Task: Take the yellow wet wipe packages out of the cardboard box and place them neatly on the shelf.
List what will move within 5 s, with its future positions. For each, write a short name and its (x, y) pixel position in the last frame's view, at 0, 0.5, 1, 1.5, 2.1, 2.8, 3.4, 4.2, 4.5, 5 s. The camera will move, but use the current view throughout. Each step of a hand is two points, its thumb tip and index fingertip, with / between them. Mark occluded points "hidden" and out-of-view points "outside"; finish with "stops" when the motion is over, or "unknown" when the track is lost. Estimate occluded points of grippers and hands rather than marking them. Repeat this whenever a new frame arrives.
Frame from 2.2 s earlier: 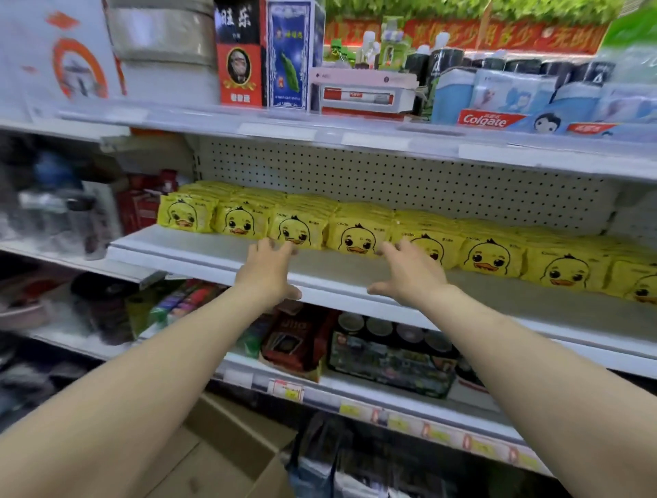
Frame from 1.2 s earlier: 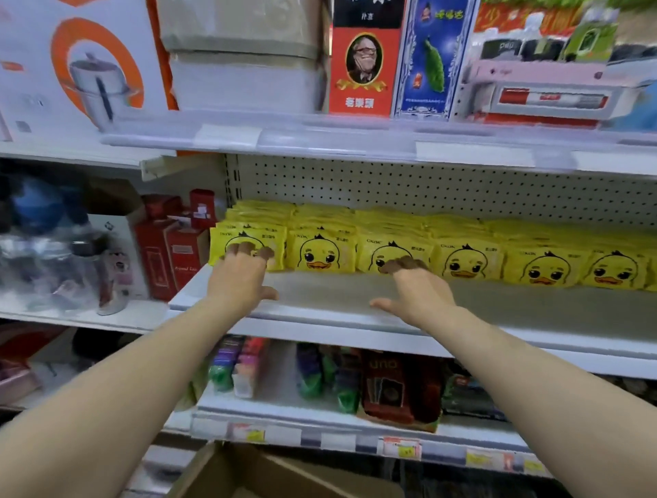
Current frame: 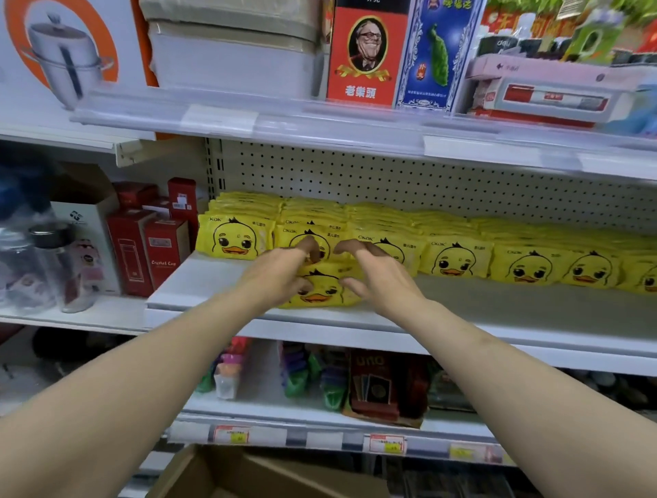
yellow duck wet wipe package: (318, 287) (360, 300) (372, 301) (455, 275) (450, 266) (443, 265) (452, 262) (458, 261) stops
left hand: (317, 286)/(314, 258) (355, 289)/(356, 280) (366, 284)/(358, 280) (457, 254)/(447, 249) (456, 275)/(448, 220) (441, 279)/(446, 218) (396, 268)/(385, 201) (335, 262)/(329, 194) (306, 260)/(307, 202) (284, 242)/(285, 225)
right hand: (345, 280)/(342, 253) (396, 288)/(398, 278) (396, 279)/(399, 277) (480, 257)/(487, 257) (461, 279)/(471, 220) (456, 277)/(457, 218) (428, 269)/(439, 204) (357, 262)/(373, 200) (312, 245)/(321, 204) (329, 247)/(334, 231)

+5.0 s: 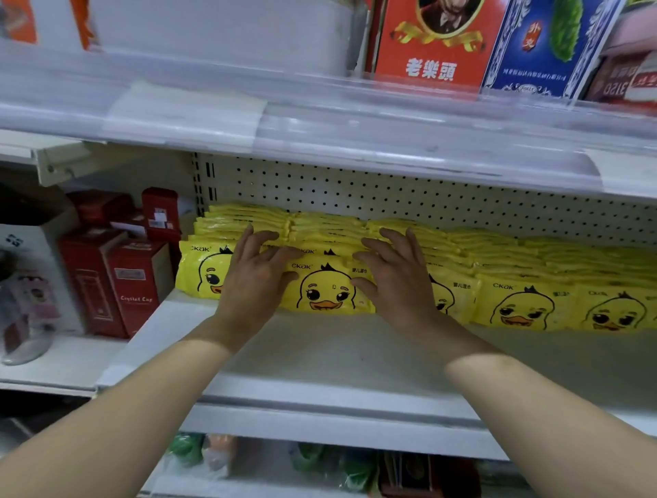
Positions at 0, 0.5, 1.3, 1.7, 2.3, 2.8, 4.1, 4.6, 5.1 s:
left hand: (293, 277)/(295, 255) (287, 279)/(297, 269) (289, 275)/(294, 260) (303, 275)/(301, 266) (322, 271)/(314, 262) (323, 293)/(317, 229) (317, 305)/(320, 213) (415, 322)/(414, 229) (417, 319)/(411, 228)
right hand: (353, 283)/(359, 263) (357, 287)/(360, 273) (359, 284)/(364, 277) (357, 285)/(362, 276) (348, 278)/(359, 273) (329, 300)/(350, 243) (330, 302)/(353, 213) (432, 324)/(442, 235) (441, 317)/(447, 227)

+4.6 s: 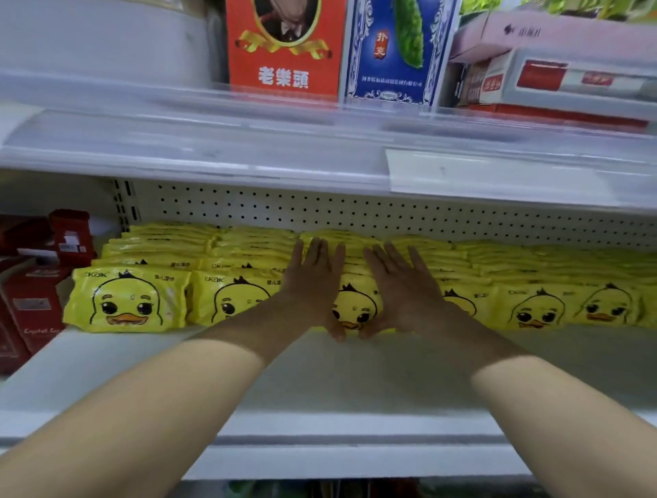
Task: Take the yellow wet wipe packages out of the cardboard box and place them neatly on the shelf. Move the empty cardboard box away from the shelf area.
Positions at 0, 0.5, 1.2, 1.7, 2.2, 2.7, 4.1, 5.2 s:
left hand: (343, 334)/(338, 239) (344, 331)/(337, 238) (435, 328)/(420, 243) (310, 317)/(299, 222) (106, 336)/(95, 236) (123, 322)/(142, 227) (99, 340)/(105, 235) unknown
right hand: (358, 335)/(367, 244) (366, 328)/(370, 235) (446, 336)/(449, 251) (343, 309)/(361, 221) (137, 330)/(161, 233) (147, 322)/(163, 232) (156, 329)/(168, 240) outside

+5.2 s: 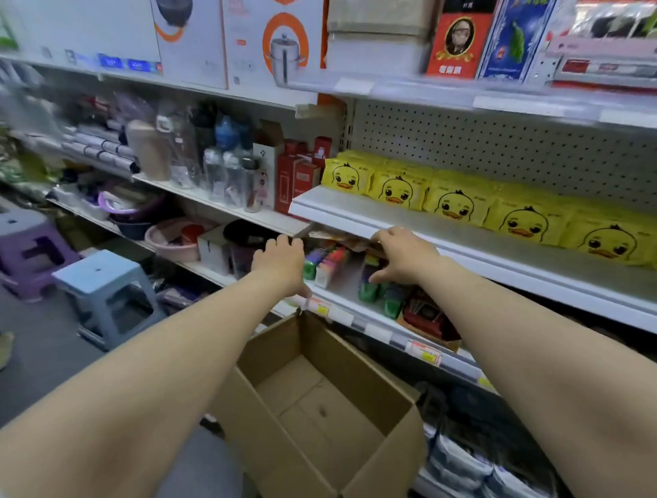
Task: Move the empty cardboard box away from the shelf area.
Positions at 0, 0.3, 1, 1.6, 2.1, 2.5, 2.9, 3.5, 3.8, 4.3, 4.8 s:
open brown cardboard box: (320, 411) (320, 411) (306, 394) (311, 398) (350, 479) outside outside outside outside hidden outside
left hand: (313, 296)/(294, 254) (309, 340)/(281, 302) (283, 399)/(248, 398) (276, 406)/(258, 409) (297, 458)/(290, 461) outside outside outside outside outside outside
right hand: (368, 283)/(374, 239) (353, 328)/(356, 290) (345, 370)/(355, 347) (334, 363)/(350, 347) (392, 421)/(399, 419) outside outside unknown

